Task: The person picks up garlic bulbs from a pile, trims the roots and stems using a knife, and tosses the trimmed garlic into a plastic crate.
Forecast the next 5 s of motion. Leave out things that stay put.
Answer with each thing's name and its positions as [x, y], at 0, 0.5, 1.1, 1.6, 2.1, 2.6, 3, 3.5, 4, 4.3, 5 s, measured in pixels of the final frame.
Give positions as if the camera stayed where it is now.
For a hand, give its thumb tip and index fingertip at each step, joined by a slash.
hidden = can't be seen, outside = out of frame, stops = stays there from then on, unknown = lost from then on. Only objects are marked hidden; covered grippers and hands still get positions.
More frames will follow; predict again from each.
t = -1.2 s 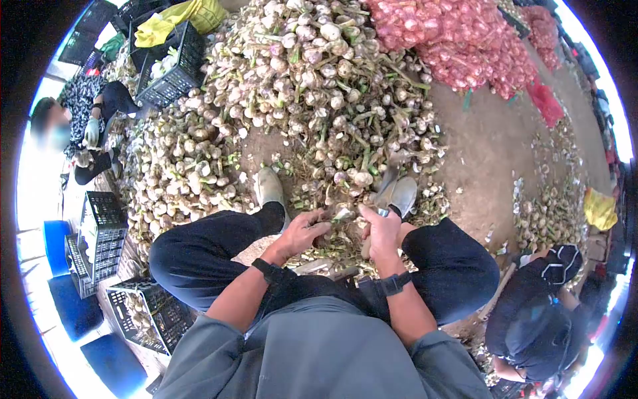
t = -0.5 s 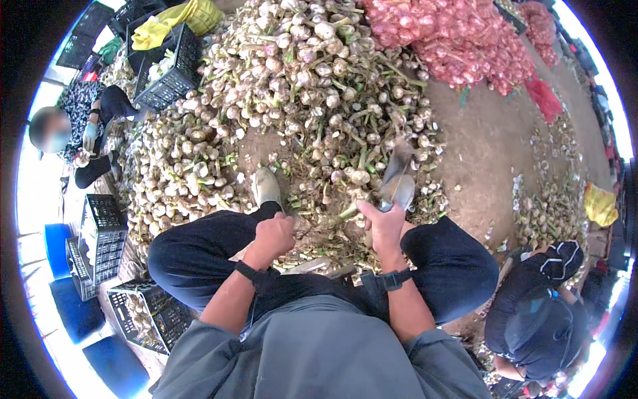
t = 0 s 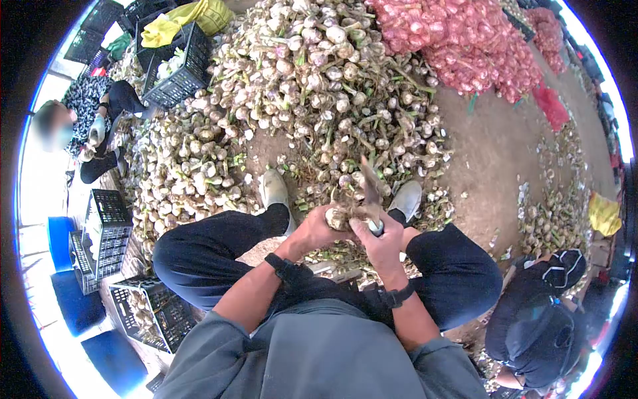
broad-bladed knife: [372, 194] [333, 233] [377, 213] [370, 223] [374, 208] [374, 193] [339, 211] [361, 200] [316, 209] [342, 228] [371, 218]
garlic bulb with green stem: [337, 217] [334, 213] [320, 219] [329, 216] [326, 208] [320, 221] [316, 213] [314, 208] [281, 198] [225, 187] hidden
left hand: [350, 236]/[353, 214] [330, 240]/[327, 202] [338, 243]/[332, 220] [336, 230]/[341, 205] [314, 196]/[329, 191] [337, 226]/[333, 222] [330, 214]/[328, 206] [323, 210]/[326, 204] [293, 190]/[299, 191] [204, 180]/[215, 175] [332, 214]/[336, 203]
right hand: [352, 225]/[356, 213] [350, 245]/[359, 239] [368, 227]/[373, 226] [361, 230]/[368, 230] [359, 218]/[356, 225] [358, 217]/[361, 218] [343, 231]/[350, 226] [348, 223]/[351, 215] [341, 227]/[352, 225] [350, 234]/[362, 233] [362, 232]/[374, 239]

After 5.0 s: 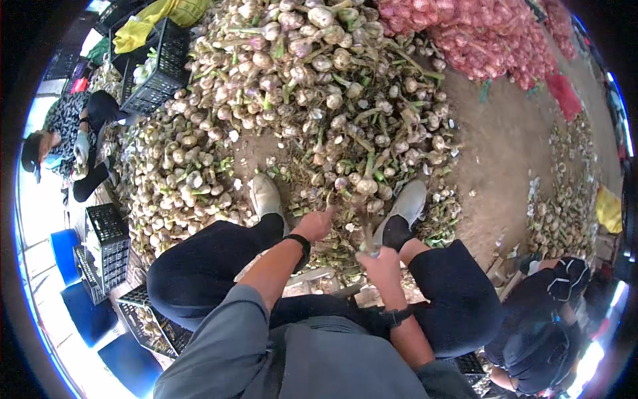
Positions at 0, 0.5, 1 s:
broad-bladed knife: [368, 237] [352, 245] [386, 221]
left hand: [327, 224]/[332, 211] [324, 192]/[322, 183] [316, 188]/[320, 177]
right hand: [358, 255]/[371, 259] [348, 258]/[357, 259] [369, 237]/[371, 238]

